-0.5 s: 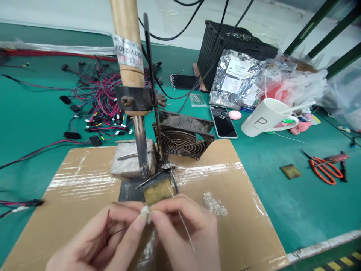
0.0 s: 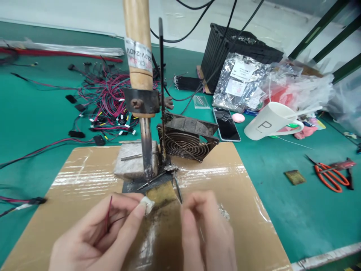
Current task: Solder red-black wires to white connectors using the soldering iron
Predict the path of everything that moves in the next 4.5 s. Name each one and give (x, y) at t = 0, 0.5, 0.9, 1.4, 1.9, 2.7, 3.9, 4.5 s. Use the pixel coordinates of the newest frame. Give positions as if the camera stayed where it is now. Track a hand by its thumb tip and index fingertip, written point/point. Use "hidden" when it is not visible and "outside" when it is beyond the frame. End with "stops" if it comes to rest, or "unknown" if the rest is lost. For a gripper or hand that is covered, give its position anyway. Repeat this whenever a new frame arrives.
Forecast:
small white connector with red-black leads: (148, 205) (148, 195) (148, 187) stops
thin solder wire: (183, 205) (161, 203) (159, 197) stops
right hand: (192, 207)/(183, 201) (165, 209)/(166, 219) (163, 203)/(163, 215) (162, 204)/(163, 214) (164, 204)/(163, 214) stops

